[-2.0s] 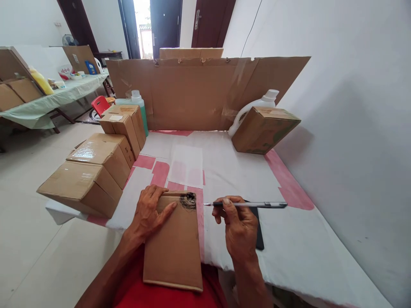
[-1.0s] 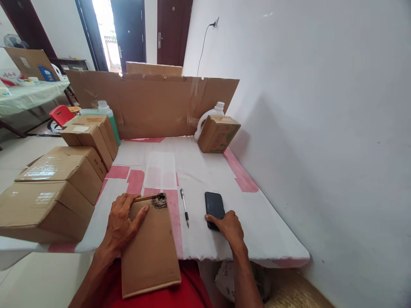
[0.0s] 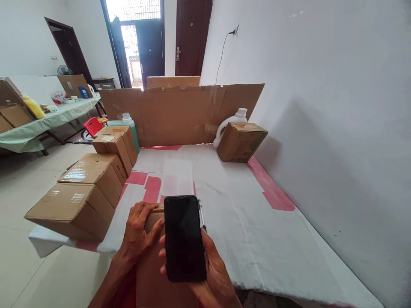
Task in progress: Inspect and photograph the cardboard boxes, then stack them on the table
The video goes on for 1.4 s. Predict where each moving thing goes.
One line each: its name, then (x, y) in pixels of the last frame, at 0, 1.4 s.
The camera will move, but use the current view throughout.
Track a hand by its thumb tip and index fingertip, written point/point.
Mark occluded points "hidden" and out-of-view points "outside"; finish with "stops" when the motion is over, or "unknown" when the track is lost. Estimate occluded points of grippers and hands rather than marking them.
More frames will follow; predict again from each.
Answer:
long cardboard box with scribbled hole: (153, 265) (168, 248)
left hand: (160, 217)/(160, 209) (165, 206)/(164, 201)

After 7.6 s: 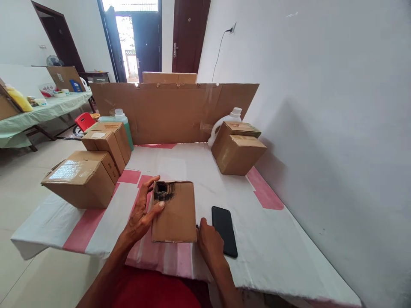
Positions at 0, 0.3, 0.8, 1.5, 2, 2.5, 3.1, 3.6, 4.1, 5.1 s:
ballpoint pen: hidden (234, 213) (224, 211) (230, 214) (210, 217) (196, 218) stops
black smartphone: (224, 230) (224, 230) (224, 230) (224, 230) (224, 230) (224, 232) hidden hidden (194, 230) (207, 217)
taped cardboard box with square corner hole: (174, 211) (175, 215) (173, 218) (175, 219) (177, 219) (177, 220) (176, 222) (174, 218) (172, 214) (173, 190)
left hand: (162, 201)/(158, 179) (165, 205)/(160, 181) (167, 210)/(161, 184) (167, 212)/(161, 187) (167, 209)/(160, 185) (167, 210)/(160, 185) (167, 213)/(160, 187) unknown

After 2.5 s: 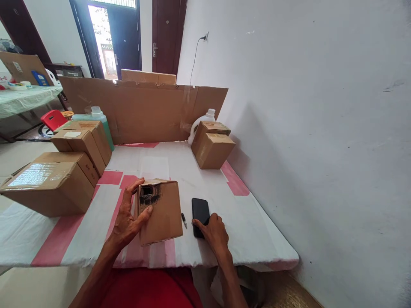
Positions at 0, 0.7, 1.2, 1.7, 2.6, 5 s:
black smartphone: (200, 216) hidden hidden (174, 211) (187, 206) (187, 206)
taped cardboard box with square corner hole: (160, 212) (154, 217) (152, 211) (149, 206) (153, 186) (216, 161)
right hand: (197, 219)/(208, 218) (215, 214)/(183, 217) (170, 208)/(141, 230) (197, 201)/(176, 202) (171, 211)/(176, 200) (185, 200)/(187, 197)

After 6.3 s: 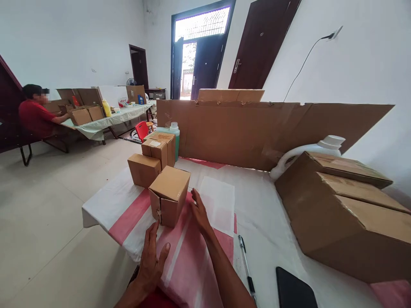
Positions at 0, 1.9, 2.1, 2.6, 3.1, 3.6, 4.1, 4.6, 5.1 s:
ballpoint pen: (247, 268) (247, 268) (247, 268) (247, 268) (247, 268) (247, 268) (243, 261) outside outside
cube-shaped cardboard box with torn corner: (169, 195) (189, 192) (198, 194) (209, 217) (211, 237) (193, 266) (189, 259) (193, 265) (192, 265)
left hand: (164, 241)/(158, 222) (164, 190)/(171, 186) (180, 204)/(181, 190) (194, 209)/(197, 195) (201, 217)/(199, 203) (197, 236)/(200, 210) (198, 222)/(202, 219) (203, 223)/(208, 224) (201, 224)/(207, 226)
right hand: (190, 202)/(190, 192) (204, 205)/(203, 191) (217, 199)/(208, 192) (230, 231)/(230, 216) (186, 307)/(214, 278) (207, 279)/(207, 261) (249, 281)/(247, 287) (239, 260)/(240, 257) (224, 260)/(220, 257)

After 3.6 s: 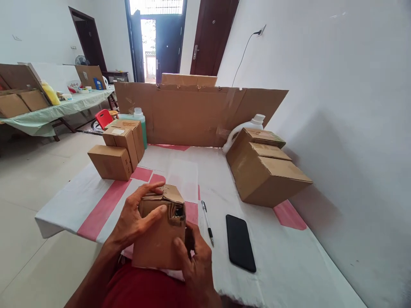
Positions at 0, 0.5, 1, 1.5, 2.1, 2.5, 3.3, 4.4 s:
ballpoint pen: (207, 223) (205, 216) (220, 231) (202, 227) (253, 247) (209, 227) (202, 229) (202, 229)
cube-shaped cardboard box with torn corner: (161, 229) (157, 225) (161, 228) (161, 229) (164, 232) (166, 233) (161, 233) (150, 239)
left hand: (164, 206)/(166, 184) (164, 195)/(168, 192) (168, 194)/(173, 194) (167, 195)/(172, 196) (170, 198)/(176, 198) (173, 201)/(177, 199) (169, 202)/(172, 201) (164, 202)/(172, 200)
right hand: (176, 237)/(176, 224) (210, 229)/(209, 234) (196, 213)/(197, 211) (186, 218)/(183, 216) (222, 222)/(221, 225) (202, 232)/(205, 241) (227, 235)/(229, 236) (194, 233)/(157, 249)

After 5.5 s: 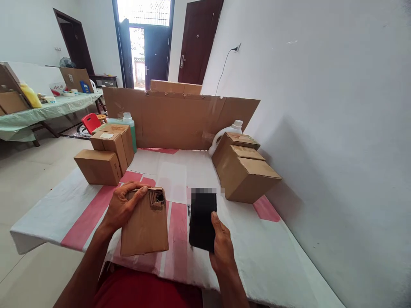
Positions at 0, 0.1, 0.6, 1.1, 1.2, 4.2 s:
black smartphone: (203, 220) (207, 224) (211, 230) stops
cube-shaped cardboard box with torn corner: (145, 222) (143, 218) (147, 197) (150, 204) (148, 213) (250, 199)
small flat cardboard box: (98, 167) (98, 167) (98, 167) (98, 167) (98, 167) (133, 185)
left hand: (148, 188)/(150, 190) (146, 182)/(149, 186) (135, 165)/(143, 166) (134, 200)/(140, 200) (125, 211)/(134, 210) (111, 201)/(123, 195)
right hand: (211, 213)/(199, 220) (211, 214)/(213, 229) (219, 226)/(220, 229) (156, 225)/(162, 211) (161, 225)/(169, 208) (149, 209)/(149, 194)

